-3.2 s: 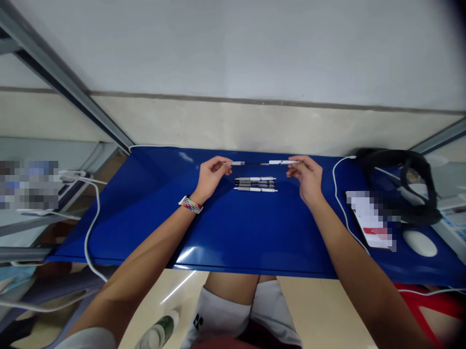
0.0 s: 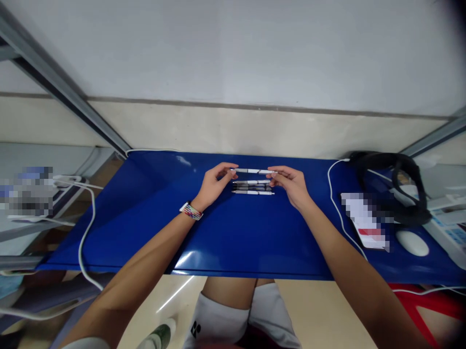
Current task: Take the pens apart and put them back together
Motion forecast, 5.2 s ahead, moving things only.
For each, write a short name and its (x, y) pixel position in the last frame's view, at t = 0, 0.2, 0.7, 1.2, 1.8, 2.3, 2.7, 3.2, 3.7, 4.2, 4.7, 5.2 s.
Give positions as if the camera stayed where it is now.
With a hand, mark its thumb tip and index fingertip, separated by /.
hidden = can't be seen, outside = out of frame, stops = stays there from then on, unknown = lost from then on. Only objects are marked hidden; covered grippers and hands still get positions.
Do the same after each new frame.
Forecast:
right hand: (270, 174)/(268, 170) (270, 174)/(268, 171) (268, 176)/(266, 172) (277, 170)/(263, 168) (277, 171)/(271, 166) (278, 169)/(274, 166) (281, 167)/(274, 164) stops

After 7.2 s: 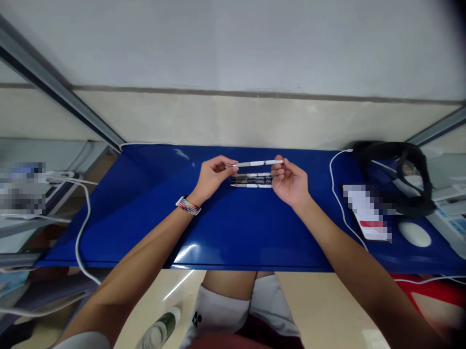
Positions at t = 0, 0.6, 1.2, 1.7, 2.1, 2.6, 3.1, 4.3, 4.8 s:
white pen with grey grip: (258, 163) (250, 164) (251, 171) stops
white pen with grey grip: (253, 185) (253, 185) (253, 185) (253, 185) (253, 185) (253, 185) (253, 185) (249, 189) (253, 172)
left hand: (239, 168)/(236, 165) (236, 165)/(236, 161) (235, 170)/(240, 172) (235, 163)/(237, 159) (229, 156)/(237, 154) (231, 157)/(238, 155) (231, 162)/(234, 163) (231, 164)/(231, 163) (245, 175)/(247, 173)
right hand: (282, 158)/(275, 158) (268, 166)/(267, 163) (269, 169)/(264, 169) (269, 167)/(262, 166) (267, 163)/(262, 161) (262, 169)/(258, 163) (259, 176)/(254, 180) (253, 190)/(253, 192) (262, 172)/(261, 171)

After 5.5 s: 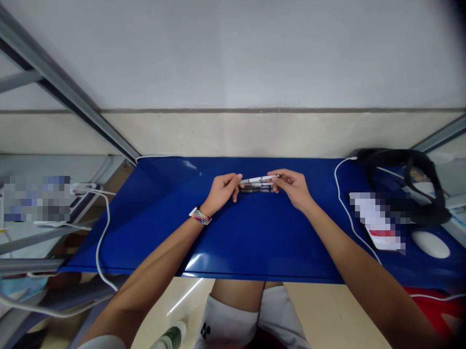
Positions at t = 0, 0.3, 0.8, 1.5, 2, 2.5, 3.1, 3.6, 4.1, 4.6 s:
white pen with grey grip: (258, 178) (257, 176) (259, 175) (259, 174) (261, 169) (261, 169) (261, 168) (261, 169) (260, 170) (255, 177)
left hand: (243, 175)/(240, 191) (246, 180)/(242, 171) (244, 178)/(240, 176) (238, 172)/(238, 180) (236, 171)/(235, 170) (236, 171)/(234, 170) (236, 173)/(233, 169) (236, 171)/(234, 168) (237, 172)/(235, 169) (236, 169)/(234, 189)
right hand: (271, 178)/(268, 176) (272, 176)/(270, 174) (274, 175)/(272, 172) (277, 173)/(274, 170) (284, 169)/(281, 166) (287, 168)/(284, 165) (288, 167)/(285, 165) (288, 168)/(285, 165) (286, 168)/(283, 166) (272, 179)/(268, 174)

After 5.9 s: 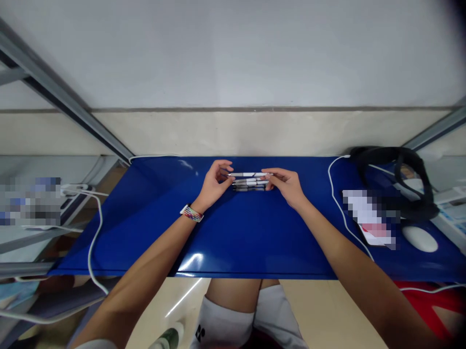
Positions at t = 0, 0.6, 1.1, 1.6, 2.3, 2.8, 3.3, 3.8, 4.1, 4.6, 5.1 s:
left hand: (236, 177)/(231, 166) (235, 173)/(237, 173) (236, 173)/(235, 171) (239, 177)/(236, 176) stops
right hand: (265, 175)/(262, 171) (263, 176)/(260, 172) (263, 175)/(261, 172) (265, 175)/(263, 172) (272, 170)/(263, 171) (275, 167)/(264, 168) (272, 168)/(267, 165) stops

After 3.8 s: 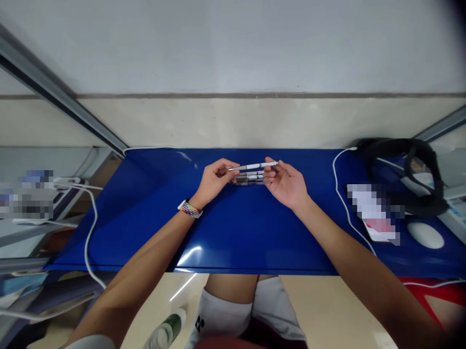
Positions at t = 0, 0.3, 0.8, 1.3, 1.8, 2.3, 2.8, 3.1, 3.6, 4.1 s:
left hand: (240, 172)/(238, 167) (240, 172)/(238, 167) (239, 171)/(238, 166) (240, 171)/(238, 168) (240, 171)/(238, 168) (240, 169)/(239, 165) (236, 167)/(239, 164) (236, 170)/(240, 168) (235, 168)/(239, 168) (231, 162)/(239, 161)
right hand: (275, 161)/(270, 159) (275, 161)/(271, 159) (274, 161)/(270, 159) (274, 162)/(270, 158) (274, 162)/(270, 158) (273, 161)/(270, 158) (272, 167)/(264, 164) (272, 169)/(263, 166) (272, 167)/(264, 163) (267, 166)/(261, 157)

